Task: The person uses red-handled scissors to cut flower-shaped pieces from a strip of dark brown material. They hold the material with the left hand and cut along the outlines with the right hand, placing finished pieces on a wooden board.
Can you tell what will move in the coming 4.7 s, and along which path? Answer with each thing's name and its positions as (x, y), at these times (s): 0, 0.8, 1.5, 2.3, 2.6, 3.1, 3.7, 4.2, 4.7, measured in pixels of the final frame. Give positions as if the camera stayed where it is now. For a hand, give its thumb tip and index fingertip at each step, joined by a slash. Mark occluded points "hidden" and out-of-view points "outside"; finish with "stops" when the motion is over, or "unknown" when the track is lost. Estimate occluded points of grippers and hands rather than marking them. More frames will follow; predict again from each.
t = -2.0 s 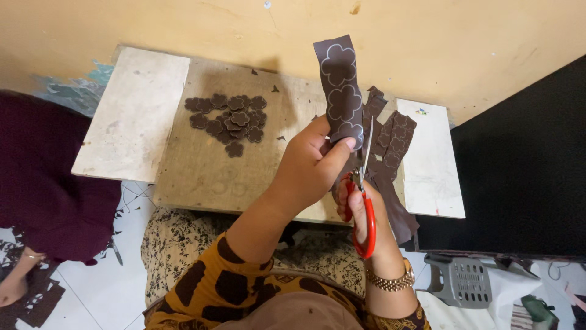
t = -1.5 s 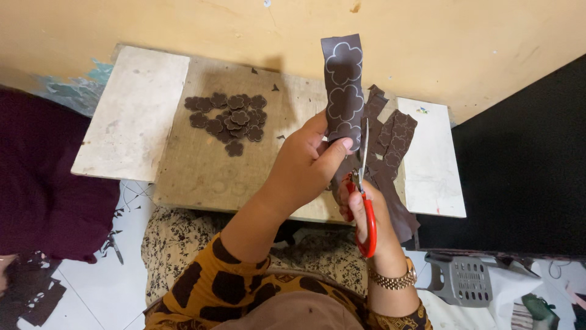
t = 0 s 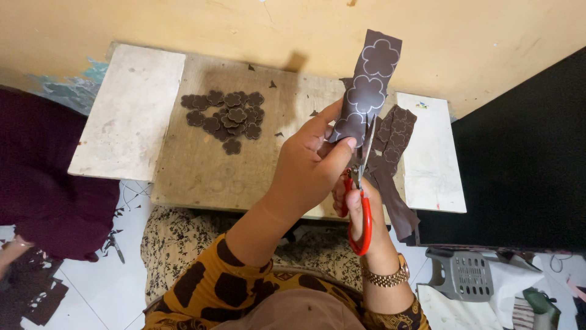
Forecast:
brown strip with flower outlines: (369, 86) (364, 86) (360, 99) (348, 98) (354, 100) (337, 107) (332, 107) (327, 103) (334, 105)
left hand: (350, 143)/(350, 99) (351, 141)/(349, 106) (338, 146)/(345, 101) (344, 146)/(342, 138) (344, 149)/(345, 141) (343, 151)/(351, 148) (349, 149)/(355, 140) (342, 138)/(346, 132) (335, 136)/(340, 136)
right hand: (357, 190)/(340, 197) (356, 188)/(340, 195) (346, 195)/(341, 204) (360, 199)/(341, 206) (363, 203)/(340, 210) (363, 202)/(340, 209) (361, 195)/(346, 203) (353, 182)/(340, 199) (360, 191)/(339, 203)

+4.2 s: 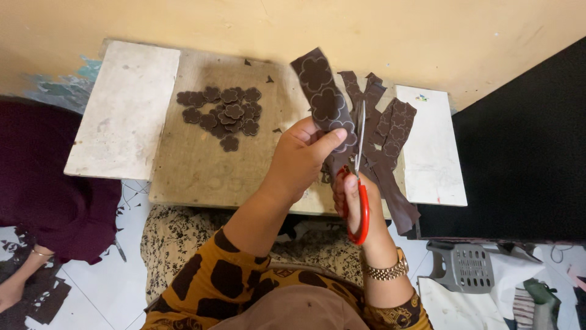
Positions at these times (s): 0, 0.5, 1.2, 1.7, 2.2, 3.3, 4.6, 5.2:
red-handled scissors: (355, 171) (357, 173) (353, 180) (352, 180) (351, 182) (353, 180) (360, 178) (359, 180)
brown strip with flower outlines: (325, 98) (332, 100) (347, 107) (348, 108) (346, 112) (358, 102) (382, 104) (375, 121)
left hand: (341, 133)/(345, 127) (334, 131)/(339, 131) (335, 146)/(330, 154) (332, 146)/(328, 154) (333, 147)/(330, 155) (339, 141)/(337, 146) (348, 137)/(350, 141) (343, 140)/(342, 148)
right hand: (352, 177)/(340, 195) (360, 187)/(339, 198) (357, 195)/(337, 205) (353, 196)/(339, 202) (357, 199)/(339, 210) (356, 195)/(335, 203) (356, 192)/(344, 201) (356, 196)/(346, 204)

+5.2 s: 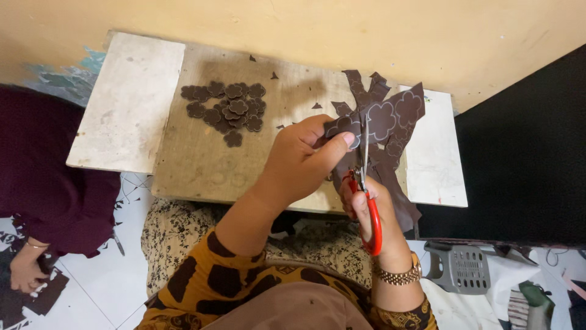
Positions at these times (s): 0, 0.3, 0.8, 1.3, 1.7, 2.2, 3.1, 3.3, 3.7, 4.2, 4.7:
brown strip with flower outlines: (380, 120) (372, 127) (367, 135) (371, 133) (378, 125) (381, 124) (376, 141) (377, 136) (379, 117) (377, 121) (381, 112)
left hand: (347, 138)/(346, 146) (341, 143)/(333, 151) (333, 143)/(333, 149) (336, 137)/(336, 131) (344, 145)/(343, 143) (345, 144)/(347, 133) (343, 141)/(341, 136) (345, 143)/(340, 138) (352, 144)/(347, 141) stops
right hand: (358, 195)/(348, 202) (356, 199)/(346, 205) (346, 197)/(343, 204) (356, 196)/(343, 203) (367, 200)/(346, 209) (356, 196)/(339, 199) (353, 199)/(342, 202) (359, 200)/(340, 202) (374, 192)/(343, 206) (368, 196)/(343, 206) (368, 191)/(348, 202)

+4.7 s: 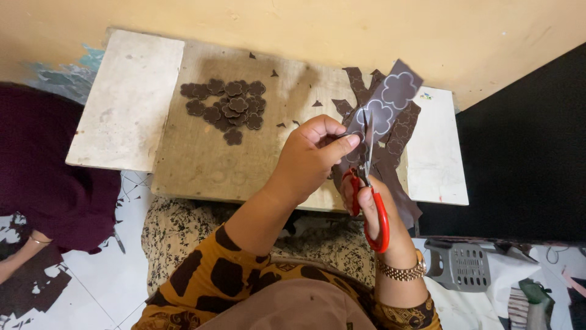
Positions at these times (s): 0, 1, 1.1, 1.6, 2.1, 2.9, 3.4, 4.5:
brown strip with flower outlines: (382, 109) (381, 113) (379, 116) (375, 123) (370, 127) (391, 125) (392, 139) (374, 158)
left hand: (352, 141)/(344, 142) (345, 141)/(339, 139) (342, 141)/(338, 140) (340, 146)/(331, 146) (338, 146)/(333, 146) (352, 136)/(349, 139) (347, 132)/(346, 140) (343, 129)/(343, 137)
right hand: (368, 190)/(348, 200) (357, 189)/(348, 197) (357, 190)/(350, 200) (352, 195)/(346, 201) (351, 193)/(346, 202) (351, 186)/(345, 195) (353, 187)/(342, 196) (357, 187)/(337, 197)

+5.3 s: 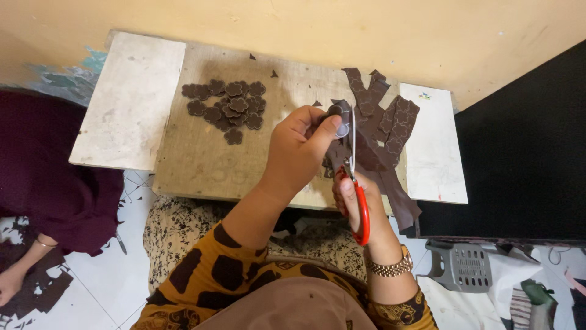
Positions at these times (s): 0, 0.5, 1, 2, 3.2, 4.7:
brown flower-shaped piece: (340, 121) (338, 125) (334, 128) (343, 139) (324, 132) (324, 137)
left hand: (335, 121)/(334, 124) (338, 126)/(335, 131) (336, 129)/(337, 132) (346, 142)/(347, 142) (326, 132)/(326, 130) (327, 149)/(328, 97)
right hand: (344, 180)/(340, 197) (349, 185)/(341, 201) (347, 188)/(341, 203) (360, 190)/(338, 201) (341, 175)/(337, 196) (345, 195)/(337, 204)

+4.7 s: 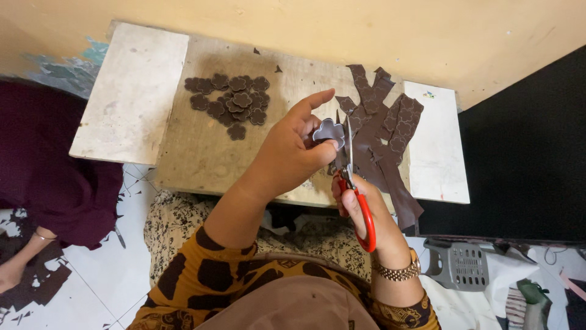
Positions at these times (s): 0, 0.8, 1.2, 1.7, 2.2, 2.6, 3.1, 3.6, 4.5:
brown flower-shaped piece: (329, 134) (340, 128) (339, 131) (338, 132) (337, 135) (331, 135) (337, 136) (343, 149) (343, 145)
left hand: (331, 146)/(333, 94) (346, 136)/(346, 141) (345, 139)/(344, 145) (344, 139)/(337, 151) (343, 144)/(339, 152) (338, 147)/(337, 148) (343, 145)/(341, 143) (347, 150)/(346, 151) (347, 140)/(347, 141)
right hand: (348, 193)/(339, 202) (356, 191)/(334, 197) (356, 194)/(334, 198) (354, 193)/(338, 199) (357, 199)/(335, 200) (353, 201)/(346, 208) (352, 200)/(341, 204) (361, 195)/(337, 198) (355, 191)/(337, 195)

